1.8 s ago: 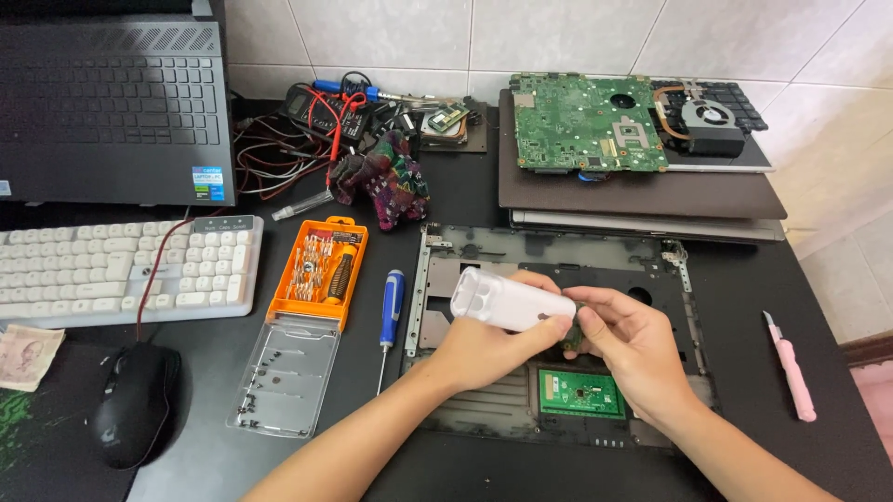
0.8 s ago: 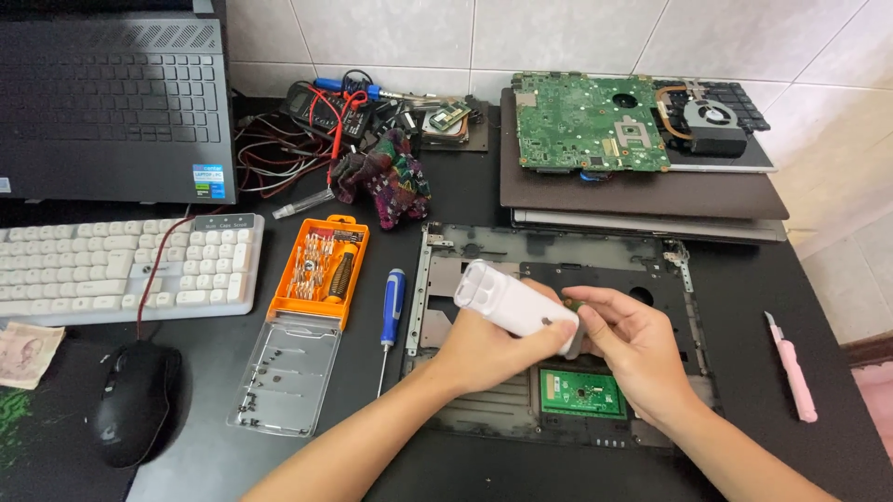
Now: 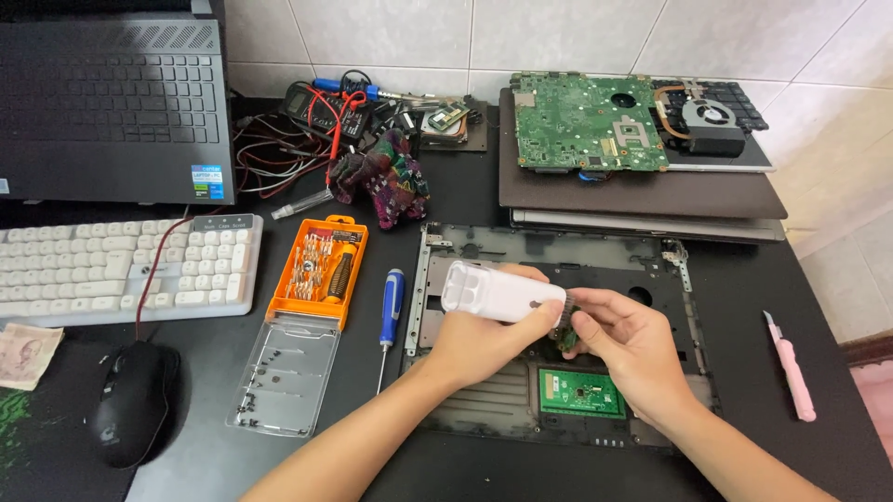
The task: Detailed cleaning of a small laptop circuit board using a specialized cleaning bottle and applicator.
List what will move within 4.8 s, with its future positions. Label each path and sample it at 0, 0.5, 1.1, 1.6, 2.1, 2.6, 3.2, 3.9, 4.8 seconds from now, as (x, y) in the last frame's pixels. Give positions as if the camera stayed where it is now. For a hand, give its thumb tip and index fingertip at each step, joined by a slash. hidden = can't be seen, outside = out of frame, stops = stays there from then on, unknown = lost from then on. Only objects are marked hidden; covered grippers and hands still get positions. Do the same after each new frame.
left hand: (555, 305)/(548, 293) (561, 332)/(556, 331) (565, 324)/(558, 315) (562, 321)/(554, 311) (566, 332)/(558, 323) (560, 326)/(545, 336) (556, 307)/(541, 283) (566, 325)/(556, 317) (561, 323)/(552, 310)

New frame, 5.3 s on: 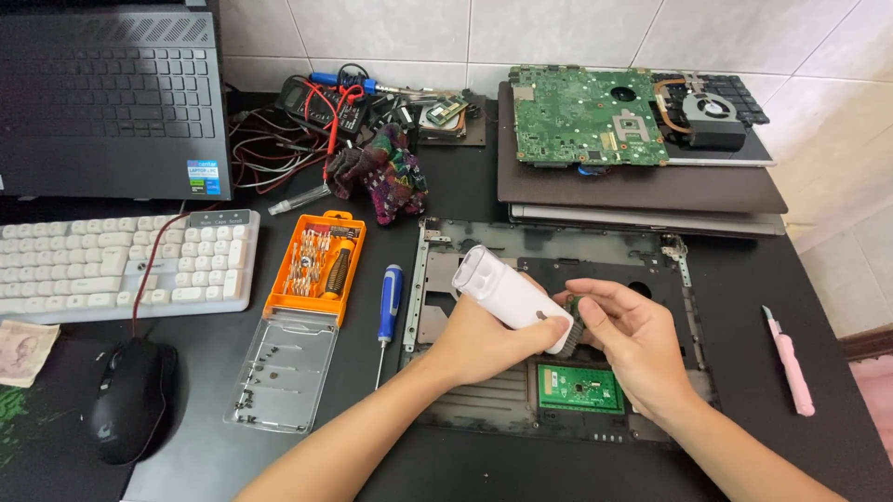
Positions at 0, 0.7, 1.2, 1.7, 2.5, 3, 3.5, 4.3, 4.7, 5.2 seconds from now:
left hand: (561, 323)/(553, 317) (555, 328)/(542, 320) (562, 330)/(552, 311) (552, 309)/(543, 294) (554, 316)/(546, 306) (558, 336)/(547, 322) (557, 322)/(549, 308) (553, 320)/(551, 308) (554, 325)/(551, 316) (551, 344)/(554, 338)
right hand: (582, 305)/(567, 287) (576, 310)/(568, 283) (577, 311)/(566, 286) (575, 311)/(566, 287) (570, 316)/(559, 292) (569, 315)/(560, 290) (574, 311)/(563, 289) (566, 318)/(563, 288) (569, 316)/(569, 283) (577, 310)/(579, 275)

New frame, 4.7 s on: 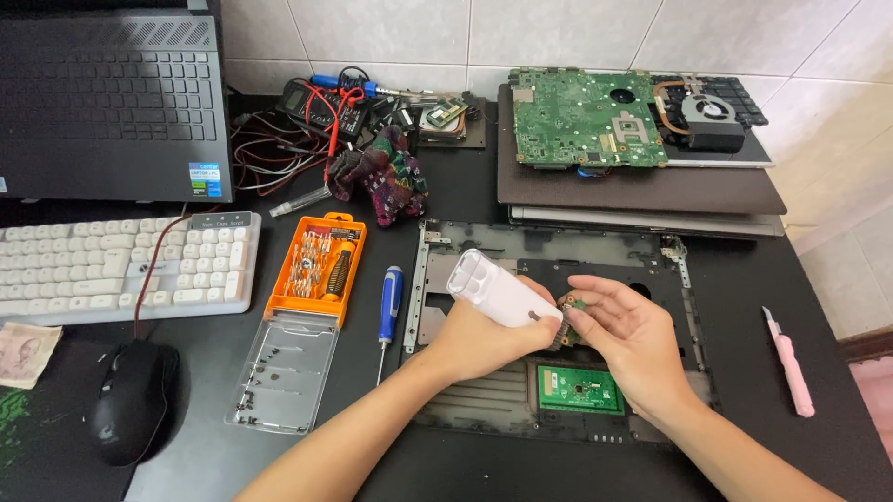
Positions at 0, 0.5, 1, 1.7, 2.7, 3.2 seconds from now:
left hand: (555, 326)/(551, 316) (552, 344)/(554, 339) (551, 318)/(552, 306) (548, 301)/(547, 285) (559, 326)/(559, 326) (567, 339)/(562, 320)

